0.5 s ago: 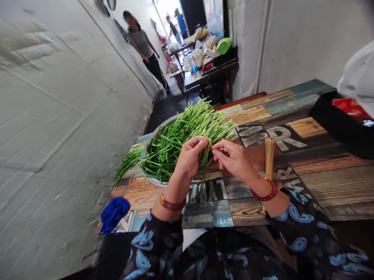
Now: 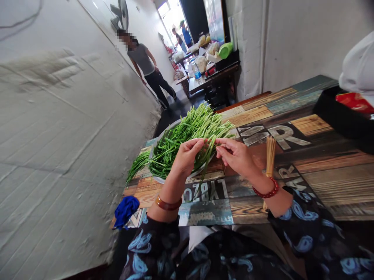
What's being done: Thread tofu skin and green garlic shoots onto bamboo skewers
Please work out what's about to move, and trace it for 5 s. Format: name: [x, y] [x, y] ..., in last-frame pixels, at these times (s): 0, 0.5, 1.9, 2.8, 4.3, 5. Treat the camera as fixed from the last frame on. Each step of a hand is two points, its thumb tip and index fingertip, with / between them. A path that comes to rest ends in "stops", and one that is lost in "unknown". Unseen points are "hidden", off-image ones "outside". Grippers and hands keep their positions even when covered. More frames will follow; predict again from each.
bamboo skewer: [215, 145] [215, 146] [223, 163] stops
small bunch of green garlic shoots: [206, 157] [208, 158] [205, 160] [207, 158] [208, 166] [210, 164]
left hand: [207, 142]/[208, 143] [212, 144]/[207, 149] [218, 149]/[213, 152] [218, 150]/[214, 157] [212, 147]/[212, 158] [207, 148]/[208, 151]

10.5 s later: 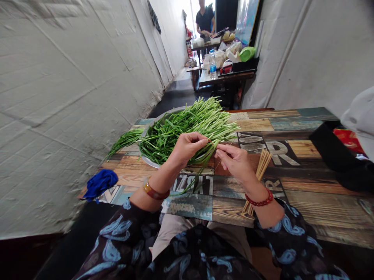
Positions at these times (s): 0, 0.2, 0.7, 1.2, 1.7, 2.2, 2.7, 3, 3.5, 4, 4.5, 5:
bamboo skewer: [219, 159] [219, 159] [218, 160] [217, 160] [217, 161] [217, 162] [219, 161] [220, 157] [211, 160] [203, 182] [212, 170] [218, 155]
small bunch of green garlic shoots: [206, 158] [206, 158] [206, 158] [203, 160] [201, 162] [201, 163] [201, 165] [201, 165] [192, 158] [182, 170] [174, 165] [198, 161]
left hand: [212, 141]/[209, 145] [211, 142]/[209, 146] [212, 145]/[209, 150] [217, 147]/[216, 145] [220, 147]/[213, 150] [219, 149]/[211, 152] [224, 155]/[217, 160] [222, 158]/[216, 161] [208, 152]/[197, 161] [201, 170]/[197, 176] [192, 159]/[189, 165] [209, 161]/[210, 166]
right hand: [216, 151]/[212, 147] [216, 151]/[212, 147] [216, 152]/[211, 149] [215, 151]/[213, 151] [214, 152]/[216, 156] [215, 150]/[217, 152] [220, 146]/[218, 149] [220, 145]/[218, 150] [214, 151]/[211, 148] [200, 185]/[199, 168] [189, 173]/[190, 162] [209, 166]/[209, 169]

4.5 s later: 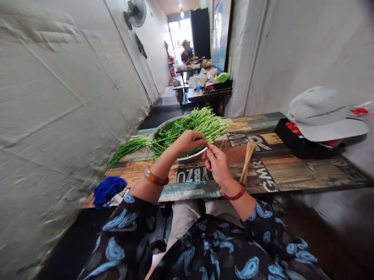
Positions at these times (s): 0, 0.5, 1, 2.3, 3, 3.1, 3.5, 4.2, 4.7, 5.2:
bamboo skewer: [220, 146] [219, 142] [224, 142] [217, 138] [219, 141] [219, 141] [220, 141] [220, 141] [221, 139] [221, 138]
small bunch of green garlic shoots: [193, 148] [206, 148] [206, 149] [212, 137] [214, 140] stops
left hand: [206, 142]/[203, 147] [214, 147]/[215, 152] [209, 135]/[209, 138] [213, 129]/[214, 131] [217, 129]/[216, 131] [218, 130]/[217, 131] [217, 130]/[217, 131] [216, 131]/[216, 132] [212, 133]/[212, 135] [213, 134]/[213, 137]
right hand: [206, 149]/[203, 146] [216, 149]/[214, 154] [220, 149]/[217, 152] [220, 136]/[218, 140] [221, 140]/[219, 142] [221, 140]/[219, 142] [221, 139]/[219, 142] [220, 140]/[218, 143] stops

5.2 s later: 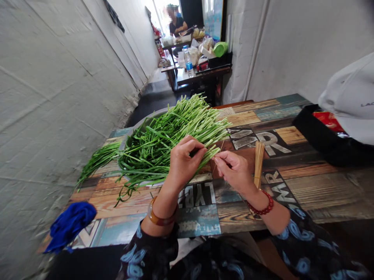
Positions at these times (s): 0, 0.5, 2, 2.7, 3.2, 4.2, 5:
bamboo skewer: [220, 153] [220, 152] [222, 150] [224, 156] [230, 156] [228, 158] [218, 160]
small bunch of green garlic shoots: [206, 159] [205, 159] [206, 158] [203, 168] [210, 168] [207, 166] [207, 162]
left hand: [205, 149]/[206, 153] [206, 151]/[206, 155] [214, 159]/[207, 170] [199, 146]/[201, 150] [209, 151]/[210, 149] [209, 147]/[206, 147] [209, 147]/[210, 150]
right hand: [214, 158]/[213, 163] [214, 159]/[212, 163] [214, 165]/[212, 172] [222, 169]/[221, 176] [223, 172]/[223, 179] [223, 168]/[219, 172] [220, 162]/[217, 166]

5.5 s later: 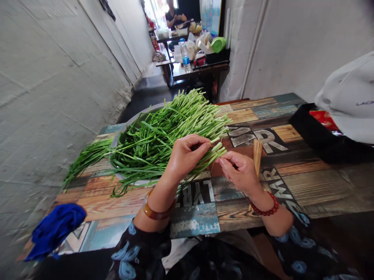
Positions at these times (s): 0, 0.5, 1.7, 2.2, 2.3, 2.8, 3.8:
bamboo skewer: [216, 158] [218, 157] [221, 150] [224, 151] [226, 152] [230, 151] [234, 152]
small bunch of green garlic shoots: [207, 159] [207, 158] [209, 157] [210, 155] [210, 155] [208, 161] [207, 168]
left hand: [211, 144]/[213, 147] [209, 143]/[211, 146] [209, 147]/[212, 153] [218, 156]/[217, 154] [222, 156]/[216, 161] [223, 155]/[217, 156] [226, 158]/[217, 160]

